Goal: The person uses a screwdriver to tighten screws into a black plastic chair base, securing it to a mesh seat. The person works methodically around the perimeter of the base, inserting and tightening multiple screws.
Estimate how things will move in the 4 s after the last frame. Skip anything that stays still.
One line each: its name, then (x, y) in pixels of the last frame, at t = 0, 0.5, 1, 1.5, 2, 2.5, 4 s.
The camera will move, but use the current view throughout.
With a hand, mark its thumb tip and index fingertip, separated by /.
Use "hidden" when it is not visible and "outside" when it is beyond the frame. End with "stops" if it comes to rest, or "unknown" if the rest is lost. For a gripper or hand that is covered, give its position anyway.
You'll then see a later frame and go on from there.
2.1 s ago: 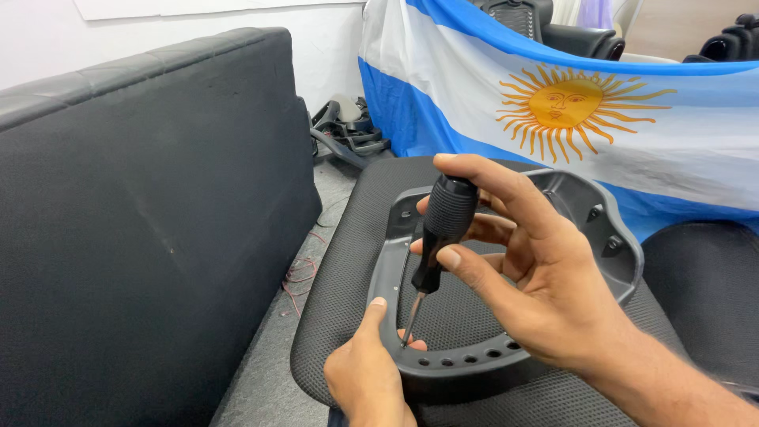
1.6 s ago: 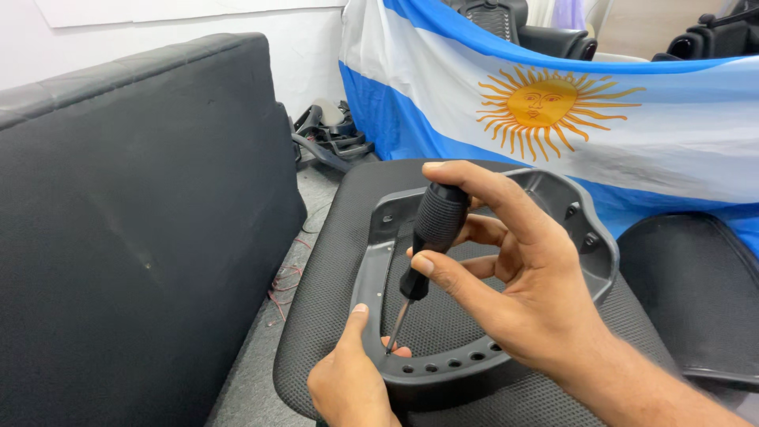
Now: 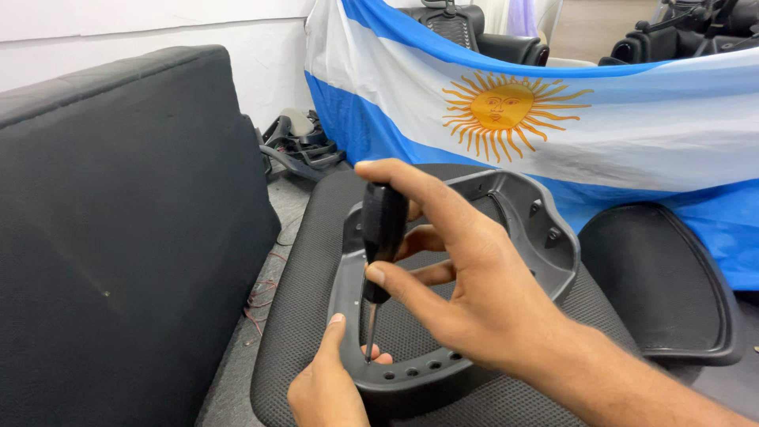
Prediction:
black-handled screwdriver: (378, 268) (441, 223) (495, 213) (491, 223) (505, 219) (515, 215) (520, 211)
black plastic chair frame with holes: (457, 370) (478, 343) (468, 337) (462, 333) (469, 331) stops
small metal screw: hidden (428, 272) (428, 272) (428, 272) (428, 272) (432, 269) (430, 257)
left hand: (335, 318)/(361, 344) (354, 336)/(345, 348) (326, 313)/(334, 322) (331, 283)/(319, 304) (414, 268)/(415, 261) (430, 274)/(423, 272) (424, 254)/(428, 247)
right hand: (374, 276)/(365, 169) (451, 216)/(477, 117) (511, 198)/(546, 130) (505, 209)/(538, 152) (518, 205)/(558, 145) (532, 202)/(575, 146) (559, 193)/(590, 152)

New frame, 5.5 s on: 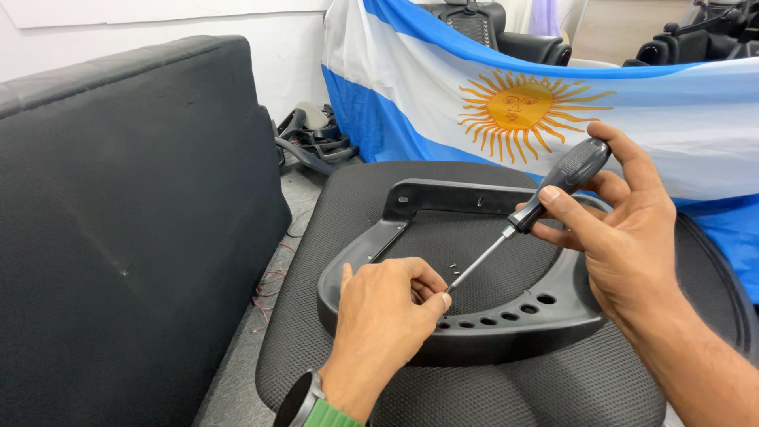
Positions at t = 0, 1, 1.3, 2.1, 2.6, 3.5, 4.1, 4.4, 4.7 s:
black-handled screwdriver: (527, 216) (498, 218) (496, 221) (494, 224) (494, 227) (488, 229) (478, 232) stops
small metal screw: (447, 293) (448, 307) (449, 311) (450, 317) (449, 316) (445, 319) (449, 321) stops
left hand: (443, 299)/(441, 294) (447, 315)/(442, 306) (445, 321)/(442, 314) (445, 327)/(439, 316) (446, 322)/(439, 316) (432, 317)/(446, 313) (439, 321)/(443, 325) stops
right hand: (550, 195)/(593, 126) (508, 199)/(531, 116) (502, 203)/(525, 119) (501, 208)/(519, 124) (502, 209)/(521, 125) (496, 211)/(511, 128) (483, 214)/(497, 121) (482, 219)/(492, 127) (493, 207)/(499, 127)

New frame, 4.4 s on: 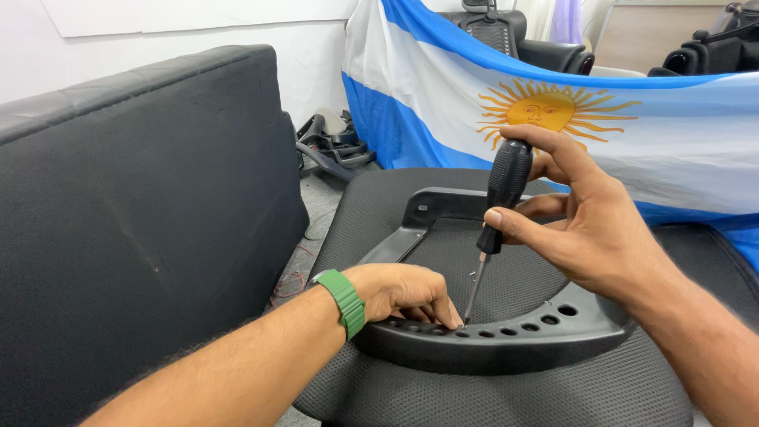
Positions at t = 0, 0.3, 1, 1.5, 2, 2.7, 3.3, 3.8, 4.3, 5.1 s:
right hand: (498, 222)/(509, 133) (509, 211)/(516, 132) (509, 219)/(523, 136) (518, 213)/(533, 139) (499, 214)/(514, 136) (501, 213)/(497, 143) (500, 211)/(502, 145) (499, 213)/(497, 149) (498, 215)/(503, 153) (500, 218)/(503, 147)

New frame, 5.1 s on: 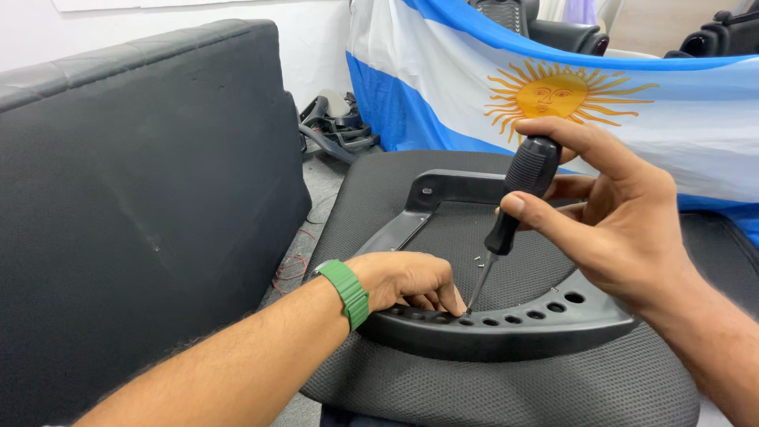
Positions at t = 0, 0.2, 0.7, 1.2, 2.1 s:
right hand: (513, 202)/(519, 126) (534, 208)/(527, 123) (532, 210)/(529, 123) (516, 212)/(509, 123) (503, 214)/(516, 124)

